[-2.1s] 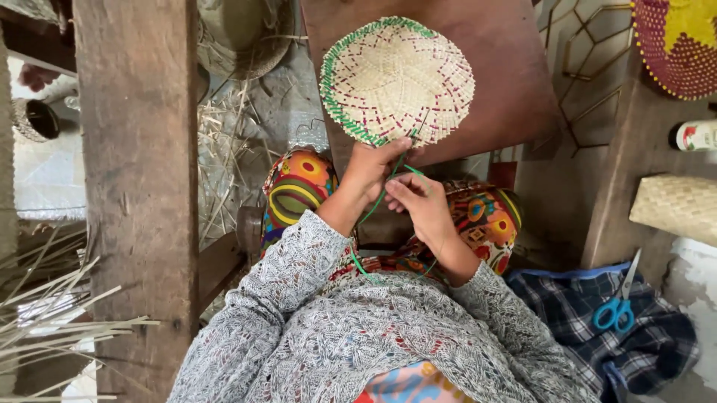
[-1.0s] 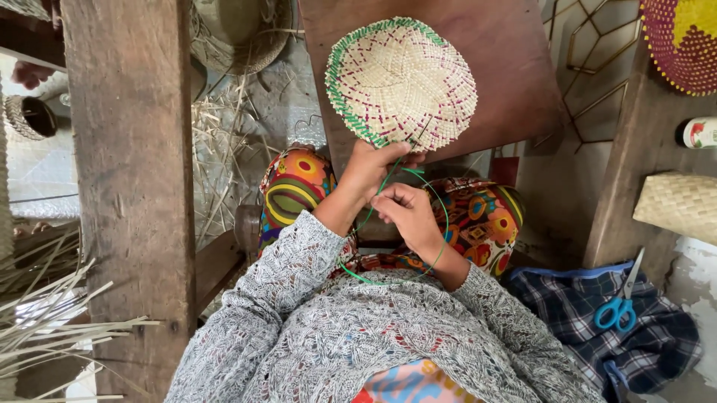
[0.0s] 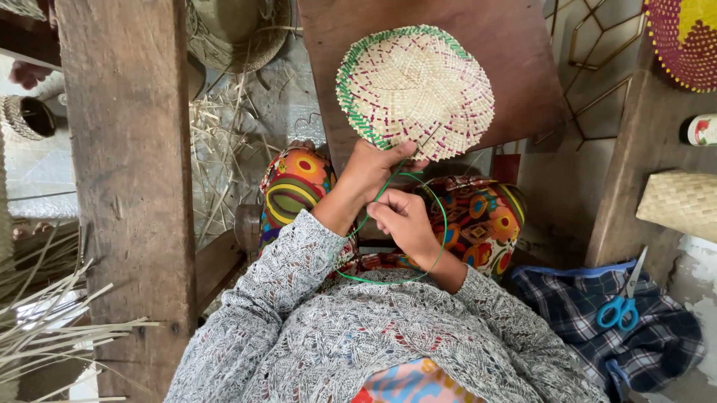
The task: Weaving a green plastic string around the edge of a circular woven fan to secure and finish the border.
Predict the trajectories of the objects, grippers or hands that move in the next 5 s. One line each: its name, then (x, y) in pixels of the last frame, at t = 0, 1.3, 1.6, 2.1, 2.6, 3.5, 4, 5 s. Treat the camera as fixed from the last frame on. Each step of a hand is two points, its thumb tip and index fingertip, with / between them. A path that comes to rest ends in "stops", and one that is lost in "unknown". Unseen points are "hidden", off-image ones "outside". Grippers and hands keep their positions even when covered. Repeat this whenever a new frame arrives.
round woven straw fan: (414, 93) (411, 97) (418, 96) (417, 92) (409, 91) (414, 93) (398, 82) (405, 88)
green plastic string: (367, 216) (359, 212) (362, 211) (359, 209) (361, 208) (429, 137) (430, 118) (432, 68)
left hand: (415, 147)/(408, 142) (415, 150)/(410, 152) (421, 166)/(420, 152) (421, 160)/(418, 168) (418, 159)/(418, 158) (413, 157)/(417, 163) (408, 145)/(411, 147) (414, 153)/(417, 136)
right hand: (370, 209)/(374, 220) (448, 134)/(451, 135) (450, 133)/(453, 132) (451, 122)/(447, 123) (450, 115)/(446, 118) (492, 68)/(484, 70) unknown

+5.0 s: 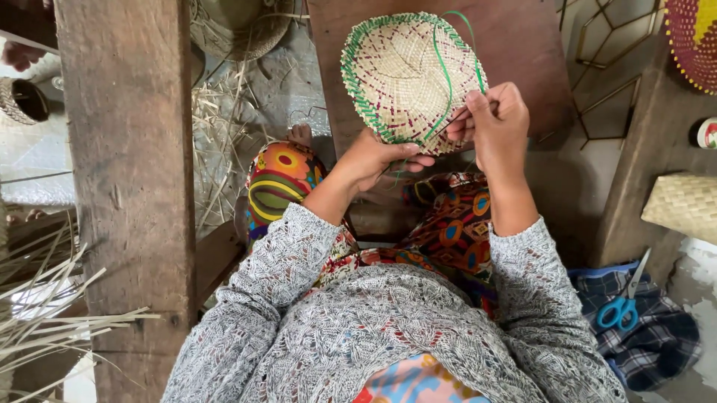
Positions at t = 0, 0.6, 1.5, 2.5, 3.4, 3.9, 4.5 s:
round woven straw fan: (412, 82) (414, 80) (420, 89) (404, 69) (394, 67) (394, 65) (415, 73)
green plastic string: (441, 62) (441, 77) (485, 81) (463, 93) (475, 78) (480, 81) (446, 121)
left hand: (420, 149)/(423, 132) (419, 145)/(422, 129) (421, 152)/(423, 136) (413, 126)/(417, 129) (420, 120)/(424, 124) (416, 133)/(416, 133) (430, 134)/(435, 127)
right hand: (475, 90)/(480, 101) (463, 101)/(467, 108) (472, 110)/(472, 115) (423, 158)/(425, 156) (445, 126)/(446, 122) (421, 148)/(415, 143) (451, 94)/(456, 95)

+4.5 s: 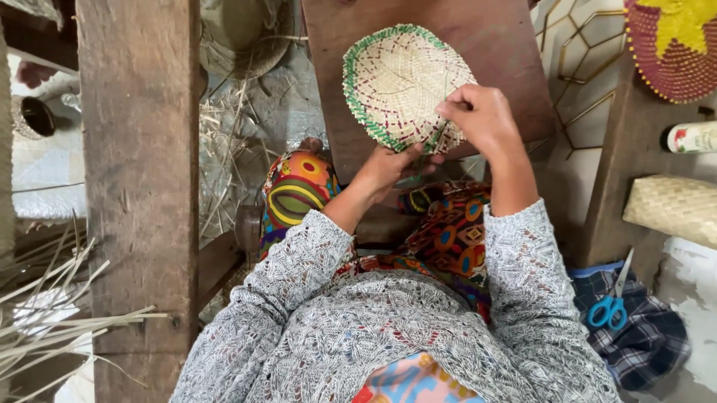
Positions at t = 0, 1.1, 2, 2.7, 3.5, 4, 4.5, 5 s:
round woven straw fan: (408, 88) (392, 86) (387, 79) (405, 82) (392, 80) (388, 86) (388, 79) (381, 76)
green plastic string: (438, 132) (473, 108) (443, 106) (457, 70) (478, 99) (424, 93) (468, 94) (437, 71)
left hand: (423, 144)/(428, 138) (412, 148)/(413, 147) (408, 142)/(416, 152) (416, 147)/(421, 159) (413, 147)/(410, 139) (419, 145)/(413, 133) (416, 146)/(409, 136) (405, 140)/(403, 135)
right hand: (442, 107)/(446, 108) (423, 148)/(427, 148) (446, 135)/(445, 127) (445, 80)/(458, 95) (445, 119)/(443, 121) (429, 125)/(429, 125) (399, 169)/(400, 178) (406, 177)/(402, 170)

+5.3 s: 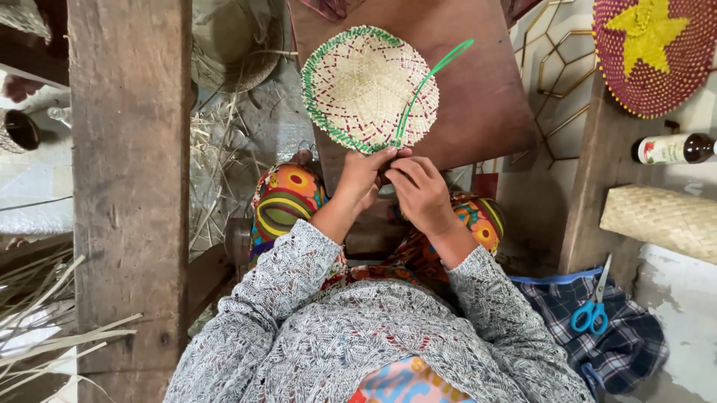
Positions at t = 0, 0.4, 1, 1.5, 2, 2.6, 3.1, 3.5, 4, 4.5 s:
round woven straw fan: (370, 90) (368, 91) (382, 97) (376, 94) (378, 96) (378, 96) (377, 96) (370, 94) stops
green plastic string: (425, 81) (421, 85) (439, 92) (400, 163) (392, 168) (393, 166) (393, 165) (390, 164) stops
left hand: (397, 153)/(388, 146) (396, 151)/(388, 146) (402, 151)/(394, 151) (396, 148)/(389, 145) (402, 145)/(395, 140) (400, 143)/(394, 140) (401, 145)/(396, 140) (395, 144)/(383, 131) (392, 154)/(381, 142) (392, 152)/(378, 138)
right hand: (395, 168)/(389, 168) (392, 172)/(388, 179) (409, 182)/(399, 177) (341, 286)/(331, 283) (388, 199)/(391, 188) (390, 203)/(392, 185) (389, 199)/(390, 180) (395, 182)/(394, 167) (393, 178)/(393, 161) (394, 172)/(395, 158)

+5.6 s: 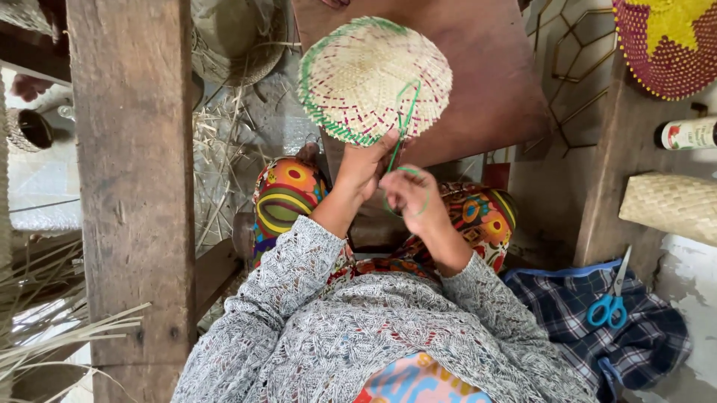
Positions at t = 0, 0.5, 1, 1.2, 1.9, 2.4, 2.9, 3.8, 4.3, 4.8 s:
round woven straw fan: (375, 82) (374, 84) (384, 80) (387, 85) (391, 84) (399, 90) (401, 90) (378, 84) (372, 85) (393, 91)
green plastic string: (395, 154) (370, 211) (421, 201) (421, 202) (427, 202) (424, 203) (421, 203) (372, 228) (405, 242) (413, 234)
left hand: (406, 129)/(392, 120) (404, 132)/(388, 122) (412, 136)/(394, 123) (408, 141)/(395, 129) (407, 136)/(397, 133) (409, 139)/(399, 135) (418, 143)/(402, 125) (407, 140)/(391, 125) (402, 141)/(384, 126) (406, 141)/(399, 133)
right hand: (381, 184)/(385, 189) (432, 176)/(429, 178) (405, 130)/(415, 133) (412, 130)/(417, 133) (415, 132)/(413, 131) (411, 152)/(415, 150) (423, 130)/(427, 127) (368, 208)/(371, 212) (354, 239)/(358, 241) (354, 238)/(358, 241)

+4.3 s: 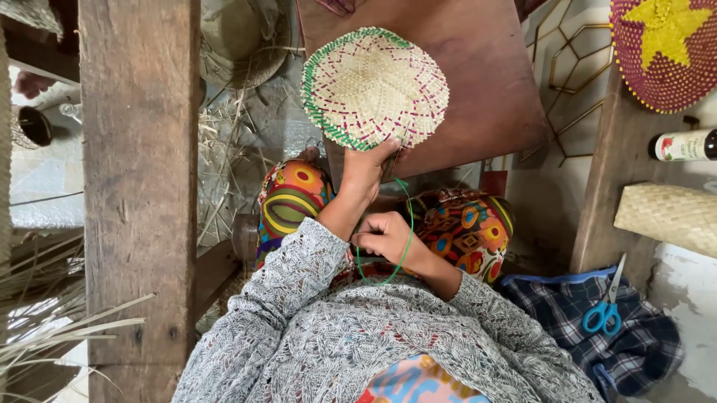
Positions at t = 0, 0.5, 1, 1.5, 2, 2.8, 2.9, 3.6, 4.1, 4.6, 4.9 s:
round woven straw fan: (375, 90) (396, 96) (387, 99) (391, 91) (389, 90) (390, 93) (388, 94) (392, 100) stops
green plastic string: (406, 244) (413, 237) (362, 217) (369, 209) (371, 198) (348, 202) (408, 144) (427, 100) (438, 92) (446, 105) (441, 113)
left hand: (404, 145)/(387, 130) (408, 145)/(401, 137) (405, 145)/(398, 135) (410, 142)/(404, 137) (406, 141)/(400, 138) (406, 155)/(398, 141) (404, 155)/(395, 141) (397, 156)/(394, 152) (394, 161)/(387, 142) stops
right hand: (355, 240)/(359, 243) (355, 240)/(358, 243) (432, 179)/(428, 174) (424, 139)/(427, 138) (439, 121)/(437, 117) (421, 143)/(422, 145) (438, 116)/(436, 120) (475, 59)/(484, 64) (441, 110)/(448, 114) (426, 126)/(434, 131) (429, 120)/(437, 123)

